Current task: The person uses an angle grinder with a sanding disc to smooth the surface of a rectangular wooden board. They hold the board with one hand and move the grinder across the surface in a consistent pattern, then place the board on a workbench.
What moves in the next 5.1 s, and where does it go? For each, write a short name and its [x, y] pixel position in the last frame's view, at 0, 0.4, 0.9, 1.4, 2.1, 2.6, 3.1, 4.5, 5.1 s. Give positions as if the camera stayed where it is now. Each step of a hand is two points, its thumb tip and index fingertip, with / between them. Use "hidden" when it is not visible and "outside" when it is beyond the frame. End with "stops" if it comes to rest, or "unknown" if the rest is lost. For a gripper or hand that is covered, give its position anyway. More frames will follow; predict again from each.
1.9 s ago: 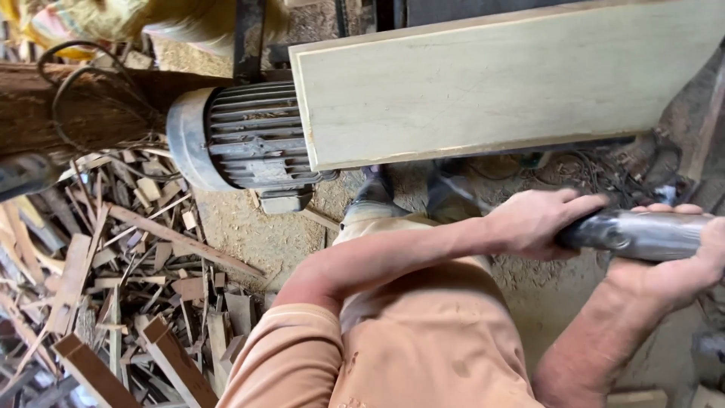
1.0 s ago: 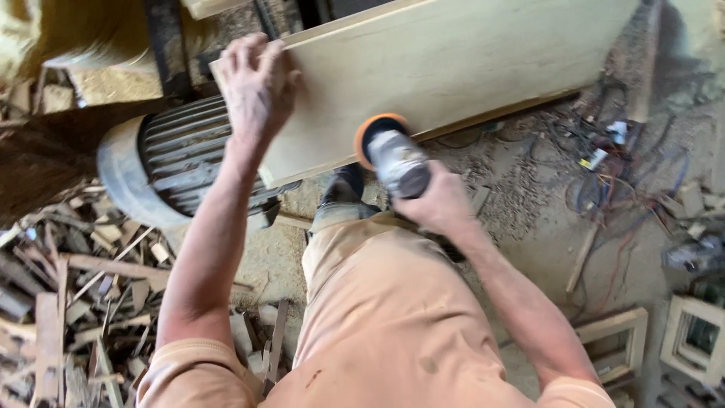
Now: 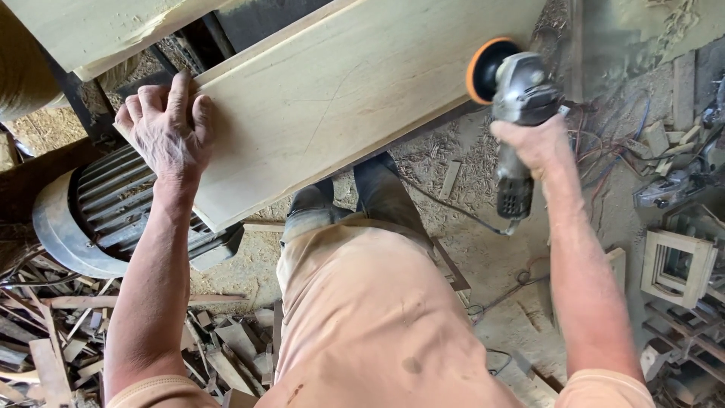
angle grinder with orange sanding disc: [521, 111] [392, 158] [527, 96] [555, 84] [428, 137] [483, 108] [501, 99] [342, 125] [394, 76]
long pale rectangular wooden board: [357, 93] [351, 98] [358, 83] [366, 75] [350, 88] [353, 84] [360, 79] [351, 80] [347, 70]
left hand: [203, 96]/[185, 73] [208, 89]/[183, 66] [299, 62]/[276, 30] [300, 58]/[279, 29] [293, 59]/[275, 31] [291, 54]/[277, 27] [289, 60]/[276, 30] [249, 54]/[248, 37] [239, 44]/[245, 43]
right hand: [496, 129]/[506, 113] [383, 190]/[405, 164] [501, 119]/[510, 98] [529, 105]/[538, 100] [412, 165]/[430, 154] [463, 132]/[472, 124] [482, 119]/[489, 107] [339, 158]/[360, 133] [382, 108]/[394, 107]

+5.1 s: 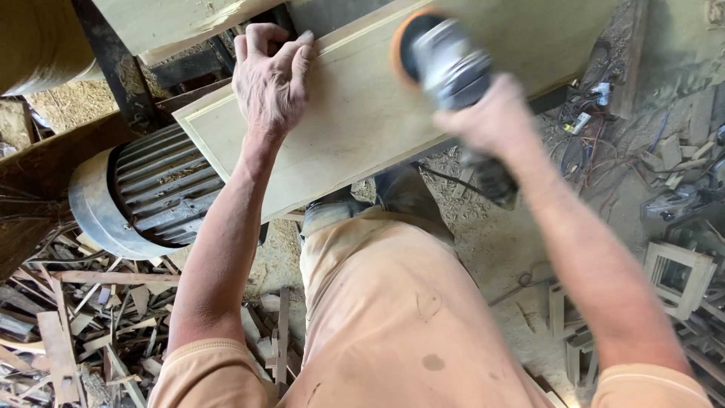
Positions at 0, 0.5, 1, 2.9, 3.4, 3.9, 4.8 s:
angle grinder with orange sanding disc: [459, 85] [433, 158] [598, 100] [288, 238] [327, 218] [451, 164] [401, 170]
long pale rectangular wooden board: [408, 75] [406, 90] [424, 85] [380, 115] [382, 109] [384, 104] [389, 104]
left hand: [309, 43]/[310, 41] [322, 57]/[312, 49] [337, 54]/[316, 46] [305, 76]/[278, 59] unknown
right hand: [443, 117]/[453, 115] [423, 187]/[437, 174] [566, 120]/[577, 110] [283, 260]/[312, 242] [322, 241]/[346, 224] [431, 191]/[452, 177] [388, 201]/[412, 177]

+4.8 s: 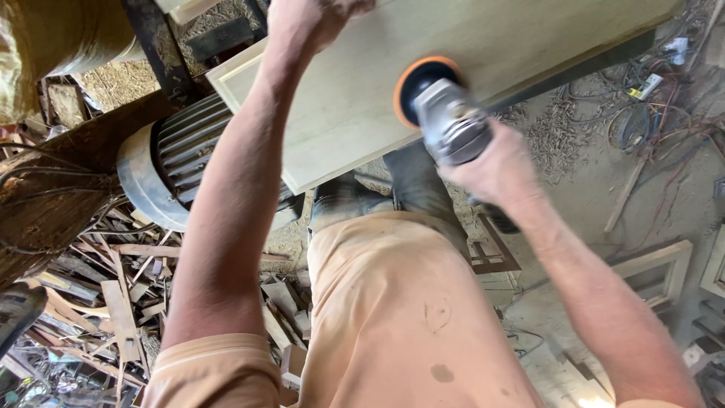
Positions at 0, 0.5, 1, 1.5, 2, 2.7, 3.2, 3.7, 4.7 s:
angle grinder with orange sanding disc: [455, 130] [325, 195] [556, 88] [462, 106] [357, 168] [311, 137] [309, 144] [352, 187] [356, 87]
long pale rectangular wooden board: [442, 54] [447, 48] [452, 41] [457, 35] [455, 40] [450, 37] [449, 37] [438, 47] [464, 26]
right hand: [440, 164]/[467, 138] [333, 218]/[352, 193] [520, 119]/[537, 97] [445, 146]/[466, 132] [350, 205]/[375, 171] [305, 173]/[322, 146] [309, 189]/[324, 161] [345, 219]/[368, 187] [340, 129]/[364, 110]

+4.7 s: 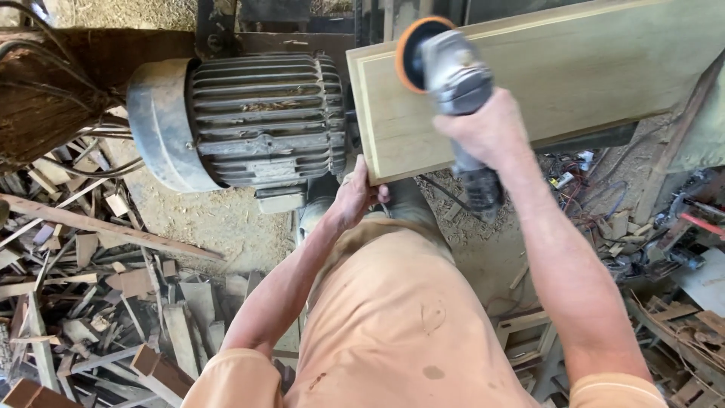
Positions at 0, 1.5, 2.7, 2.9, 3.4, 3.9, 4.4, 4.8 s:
angle grinder with orange sanding disc: [460, 93] [452, 120] [426, 145] [466, 139] [557, 143] [420, 159] [419, 148] [416, 151]
long pale rectangular wooden board: [544, 79] [535, 80] [519, 89] stops
left hand: [362, 153]/[387, 173] [383, 189]/[382, 163] [382, 187]/[377, 175] [383, 187]/[378, 174] [381, 189]/[385, 174] [387, 190]/[386, 181] stops
right hand: [433, 124]/[452, 115] [425, 158]/[448, 144] [407, 177]/[429, 163] [435, 169]/[457, 161] [525, 161]/[538, 139] [403, 191]/[427, 172] [402, 181]/[427, 163] [404, 183]/[426, 168]

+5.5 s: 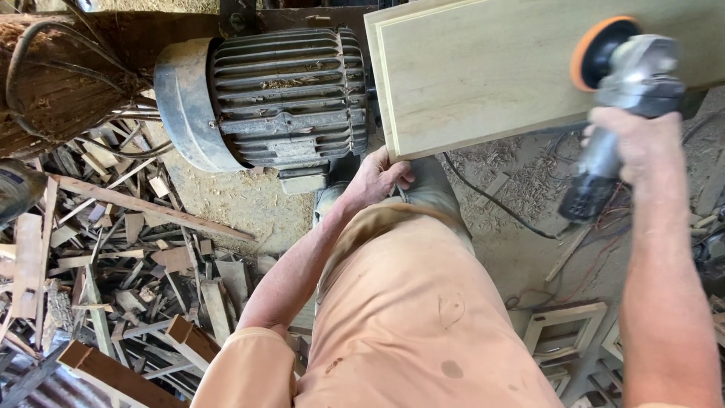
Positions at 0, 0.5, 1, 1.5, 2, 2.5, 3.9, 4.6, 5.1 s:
angle grinder with orange sanding disc: [629, 96] [429, 117] [445, 137] [590, 116] [489, 133] [452, 143] [456, 149] [432, 155] [437, 160]
long pale rectangular wooden board: [561, 57] [566, 46] [563, 48] [567, 54] [560, 51] [557, 49] [554, 68] [549, 76] [550, 76]
left hand: [406, 165]/[405, 166] [411, 161]/[407, 166] [410, 162]/[407, 168] [407, 162]/[404, 165] [408, 162]/[403, 167] [411, 161]/[408, 165] [381, 12]/[377, 37] [377, 10]/[384, 28] [381, 12]/[370, 34]
right hand: [586, 119]/[597, 103] [414, 152]/[444, 132] [425, 167]/[454, 146] [555, 141]/[567, 126] [456, 165]/[480, 152] [428, 176]/[454, 156] [443, 179]/[466, 159] [420, 187]/[444, 161] [424, 188]/[450, 171]

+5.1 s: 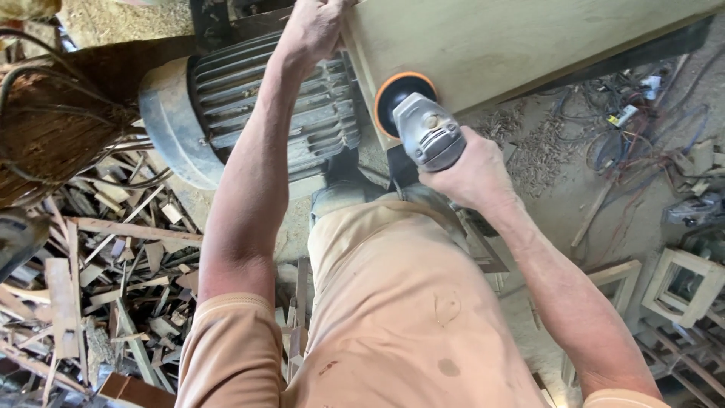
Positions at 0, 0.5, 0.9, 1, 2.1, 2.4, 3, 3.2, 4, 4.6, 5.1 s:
angle grinder with orange sanding disc: [431, 138] [570, 78] [680, 41] [668, 32] [441, 113] [535, 65] [680, 20] [550, 56] [432, 127] [710, 35] [535, 100]
long pale rectangular wooden board: [535, 28] [540, 21] [536, 16] [539, 12] [546, 2] outside outside outside [544, 6] [540, 7] [537, 16]
right hand: [422, 170]/[447, 148] [543, 109]/[555, 95] [655, 42]/[653, 45] [633, 51]/[641, 37] [432, 148]/[458, 121] [513, 101]/[530, 95] [639, 47]/[653, 24] [522, 94]/[536, 83] [429, 160]/[455, 136] [665, 55]/[683, 25] [508, 131]/[523, 126]

